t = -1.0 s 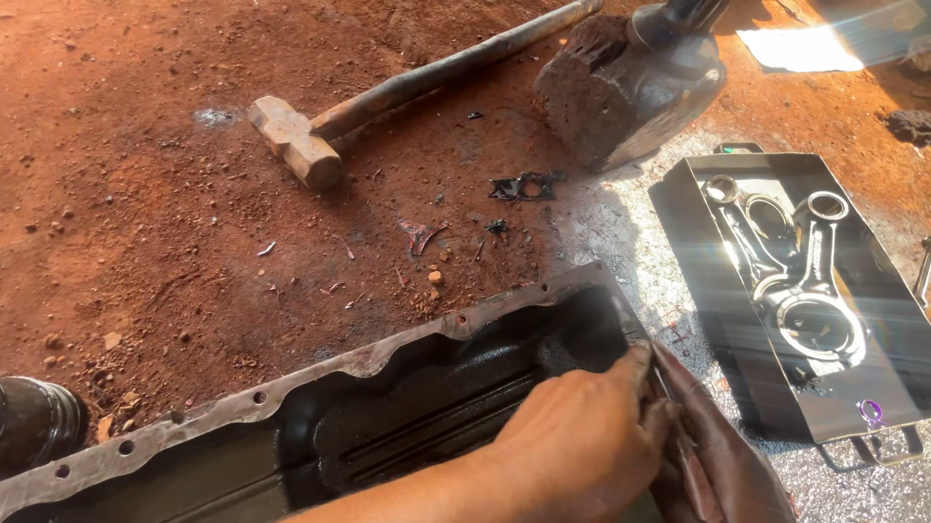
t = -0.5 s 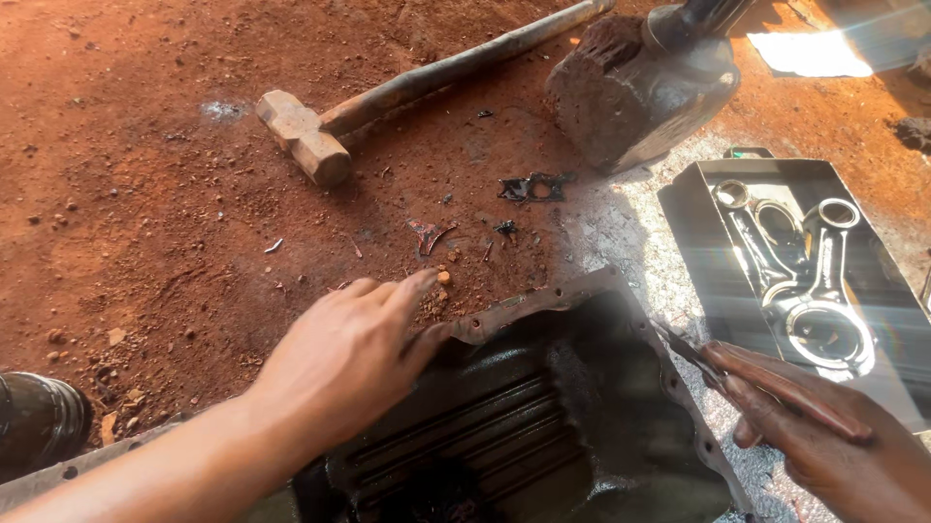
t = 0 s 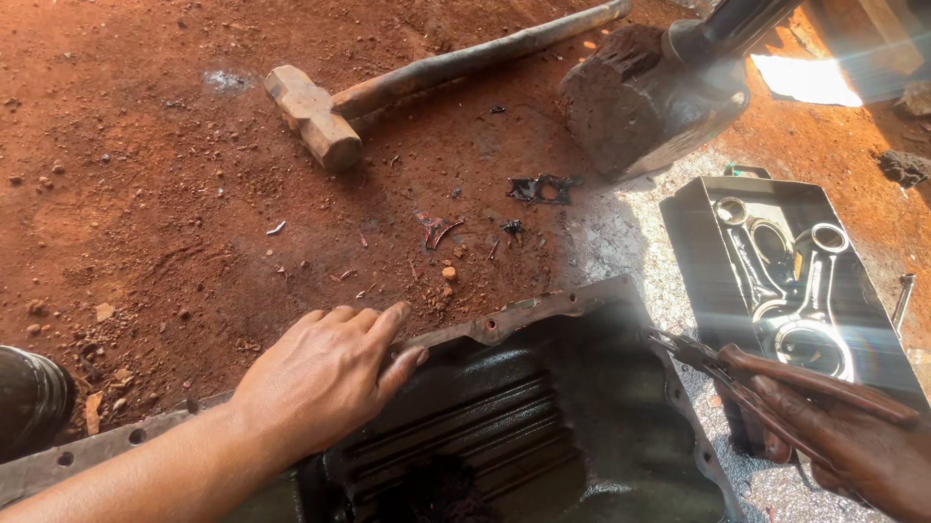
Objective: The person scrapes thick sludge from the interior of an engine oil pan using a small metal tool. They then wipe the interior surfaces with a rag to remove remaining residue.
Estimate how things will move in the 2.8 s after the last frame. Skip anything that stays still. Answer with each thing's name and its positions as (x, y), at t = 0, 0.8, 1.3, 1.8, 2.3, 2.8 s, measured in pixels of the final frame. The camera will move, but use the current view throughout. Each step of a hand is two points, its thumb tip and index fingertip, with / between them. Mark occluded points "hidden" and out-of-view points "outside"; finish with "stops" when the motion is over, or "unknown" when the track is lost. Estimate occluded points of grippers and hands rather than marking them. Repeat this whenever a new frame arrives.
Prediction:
metal pliers-like tool with reddish-brown handles: (771, 381) (771, 345) (786, 309) (775, 354) (765, 330) (771, 320)
left hand: (416, 358)/(397, 304) (420, 359)/(396, 330) (417, 355)/(387, 337) (422, 354)/(390, 341) (424, 352)/(395, 336) (526, 335)/(499, 269)
right hand: (770, 389)/(744, 360) (816, 357)/(807, 355) (848, 350)/(831, 349) (845, 370)/(823, 378) (819, 325)/(820, 306) (811, 306)/(814, 310)

